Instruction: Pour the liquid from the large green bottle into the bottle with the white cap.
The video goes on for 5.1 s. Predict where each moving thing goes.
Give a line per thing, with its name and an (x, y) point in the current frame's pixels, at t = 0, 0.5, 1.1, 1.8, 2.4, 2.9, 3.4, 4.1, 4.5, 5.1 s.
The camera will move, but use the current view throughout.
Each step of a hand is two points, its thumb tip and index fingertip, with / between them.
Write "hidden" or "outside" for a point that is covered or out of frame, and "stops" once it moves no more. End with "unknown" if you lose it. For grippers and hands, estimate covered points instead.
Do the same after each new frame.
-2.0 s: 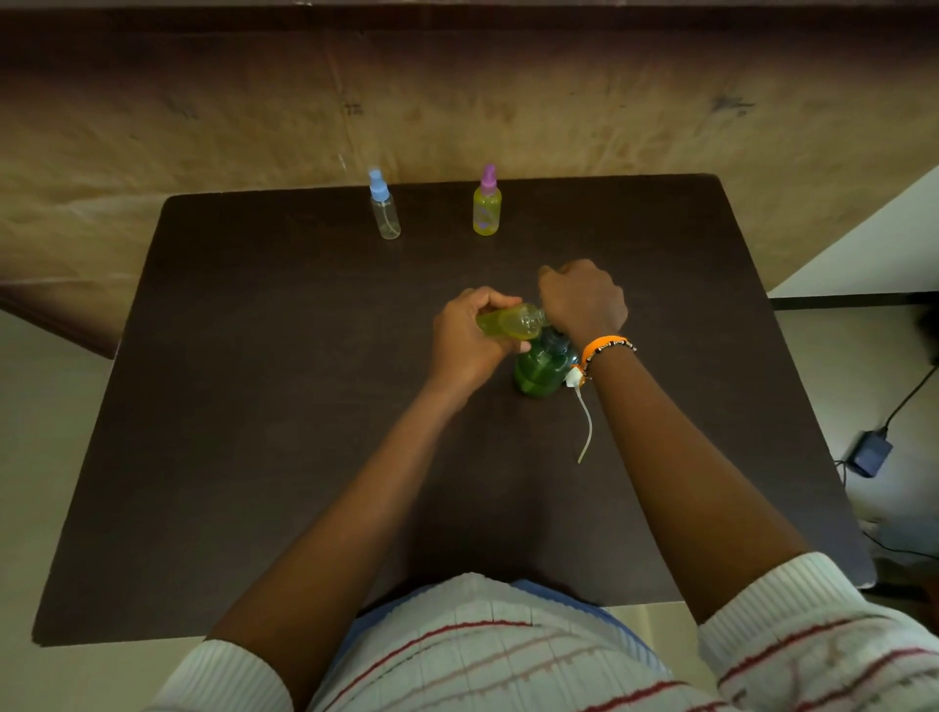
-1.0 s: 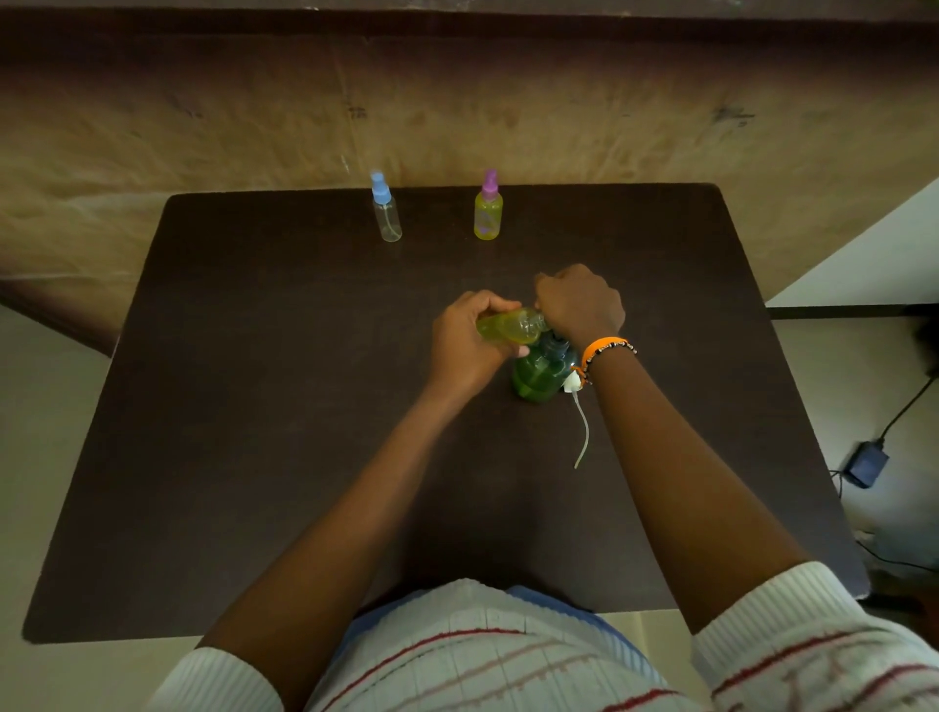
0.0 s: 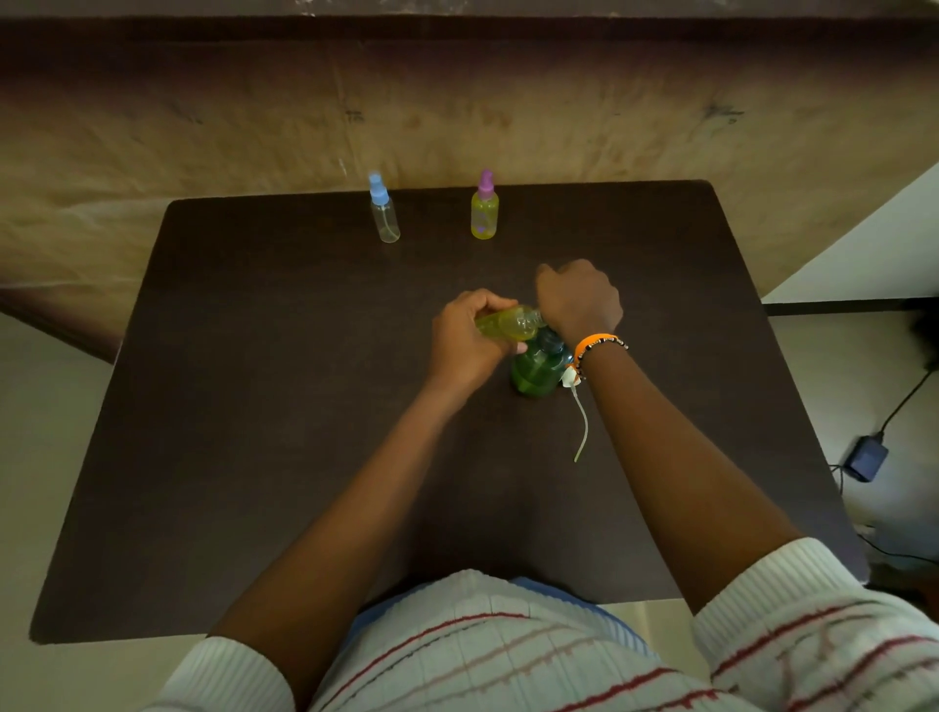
right hand: (545, 266)/(556, 281) (547, 266)/(558, 284) (538, 273)/(544, 288) (536, 272)/(541, 290) (534, 271)/(539, 291) (543, 269)/(545, 288) (540, 270)/(547, 290) (538, 271)/(541, 293) (537, 267)/(544, 287) (542, 266)/(546, 285)

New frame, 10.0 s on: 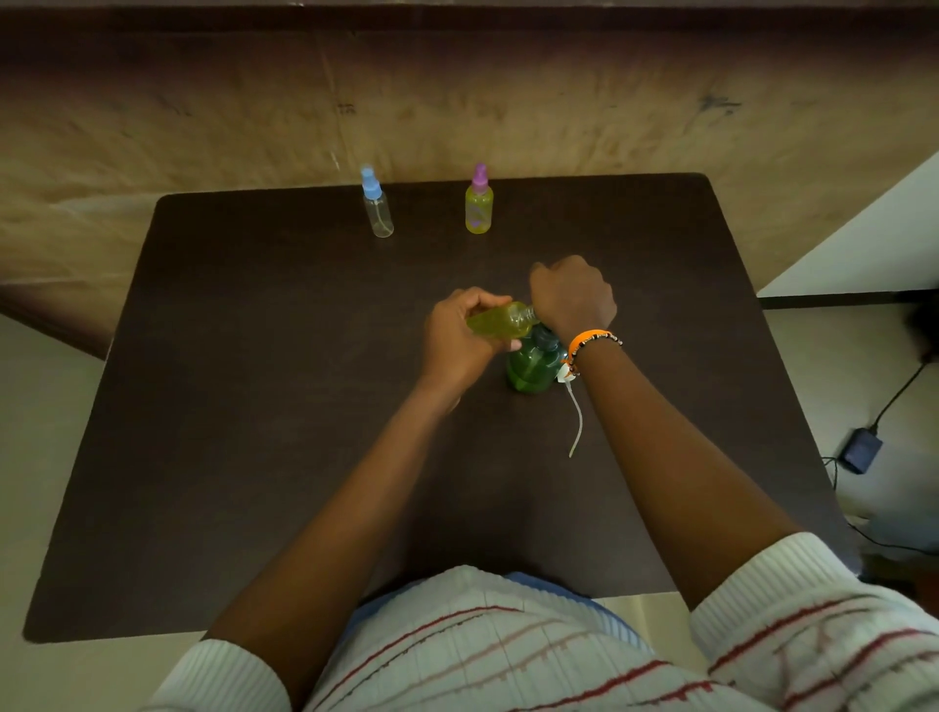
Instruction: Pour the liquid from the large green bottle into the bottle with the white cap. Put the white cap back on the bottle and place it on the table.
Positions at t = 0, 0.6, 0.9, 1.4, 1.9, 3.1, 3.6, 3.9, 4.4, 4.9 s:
small clear bottle of yellow liquid: (500, 320) (502, 320) (501, 320) (500, 322) (500, 330) (496, 332) (493, 303) (489, 296) (490, 301) (485, 293)
white spray cap with tube: (565, 374) (565, 374) (565, 374) (565, 374) (565, 374) (568, 370) (635, 199) (629, 91) (516, 115) (502, 208)
left hand: (523, 348)/(513, 301) (524, 349)/(514, 300) (523, 348)/(512, 301) (523, 347)/(512, 301) (522, 348)/(509, 313) (511, 335)/(497, 304) (501, 299)/(500, 270) (495, 290)/(502, 257) (500, 297)/(504, 260) (492, 289)/(498, 249)
right hand: (540, 265)/(550, 278) (539, 268)/(547, 284) (533, 268)/(540, 285) (534, 266)/(543, 286) (539, 257)/(529, 288) (561, 372)/(571, 369) (621, 201)/(620, 178) (604, 125)/(611, 52) (523, 141)/(501, 81) (498, 220)/(491, 184)

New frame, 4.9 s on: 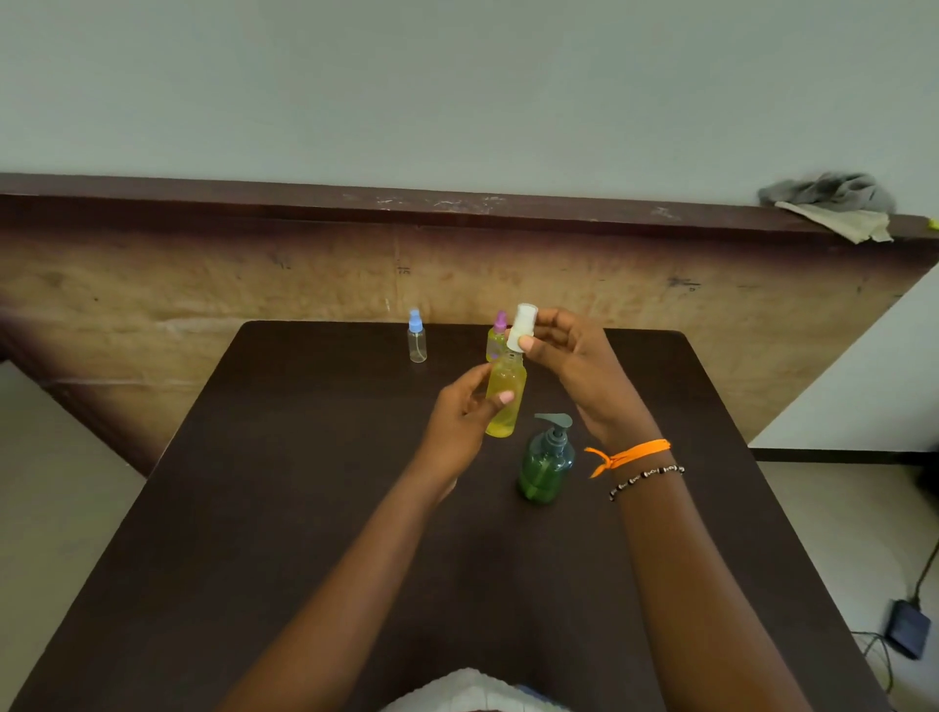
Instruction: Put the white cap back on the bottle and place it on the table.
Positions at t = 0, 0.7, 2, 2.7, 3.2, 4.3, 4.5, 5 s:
small clear bottle of yellow liquid: (505, 393) (519, 372) (523, 388) (520, 401) (520, 391) (514, 380) (507, 380) (498, 382)
white spray cap with tube: (522, 327) (529, 306) (537, 326) (532, 326) (538, 326) (526, 312) (514, 310) (512, 328)
left hand: (510, 391)/(516, 362) (519, 366)/(530, 337) (540, 380)/(534, 344) (518, 375)/(552, 373) (527, 372)/(539, 352) (507, 361)/(545, 380) (514, 359)/(558, 378) (505, 382)/(511, 376)
right hand: (517, 342)/(512, 319) (524, 317)/(503, 309) (535, 342)/(518, 322) (531, 337)/(494, 330) (520, 340)/(518, 326) (514, 316)/(498, 320) (512, 313)/(487, 318) (503, 347)/(491, 330)

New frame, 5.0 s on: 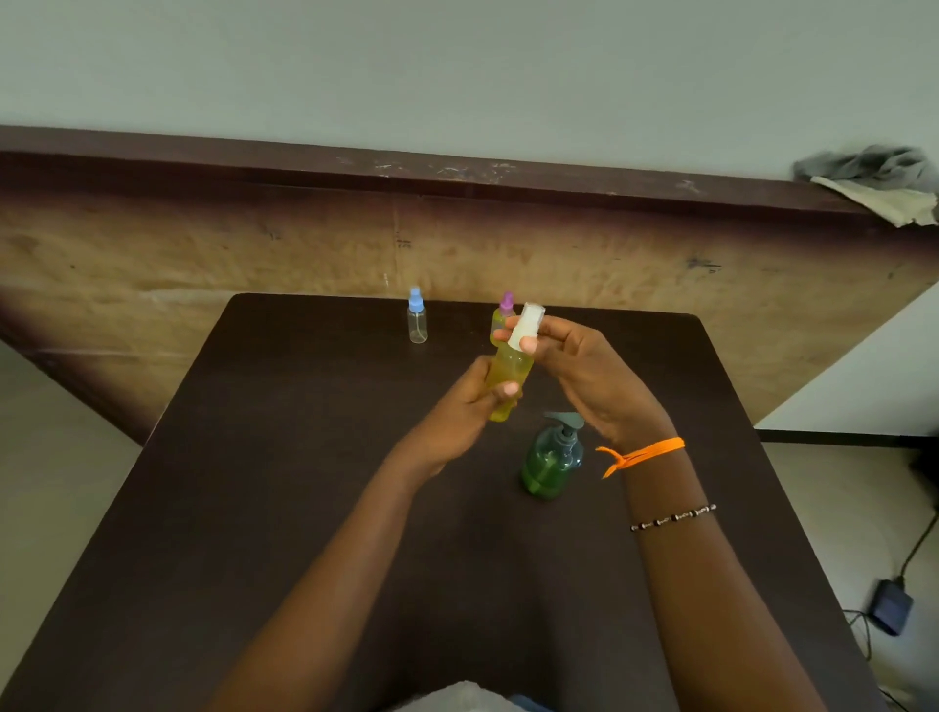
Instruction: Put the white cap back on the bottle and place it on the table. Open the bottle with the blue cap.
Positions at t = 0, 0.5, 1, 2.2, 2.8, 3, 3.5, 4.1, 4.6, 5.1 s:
small clear bottle of yellow liquid: (508, 380) (479, 325) (463, 320) (465, 329) stops
white spray cap with tube: (527, 326) (490, 286) (468, 295) stops
clear spray bottle with blue cap: (417, 317) (417, 317) (417, 317) (413, 312) (412, 348) (441, 362) (484, 415) (494, 407) (503, 417) (506, 415)
left hand: (515, 381)/(521, 373) (463, 346)/(452, 330) (442, 348)/(437, 337) (395, 359)/(397, 346) (421, 357)/(413, 332) (458, 386)/(439, 347) (493, 426)/(473, 384) (505, 424)/(484, 379) (514, 429)/(498, 393) (510, 421)/(508, 395)
right hand: (516, 344)/(502, 324) (474, 307)/(481, 293) (467, 301)/(468, 297) (406, 321)/(416, 289) (396, 344)/(415, 339) (431, 344)/(449, 347) (488, 382)/(471, 367) (479, 382)/(503, 335) (501, 388)/(516, 352) (512, 382)/(519, 345)

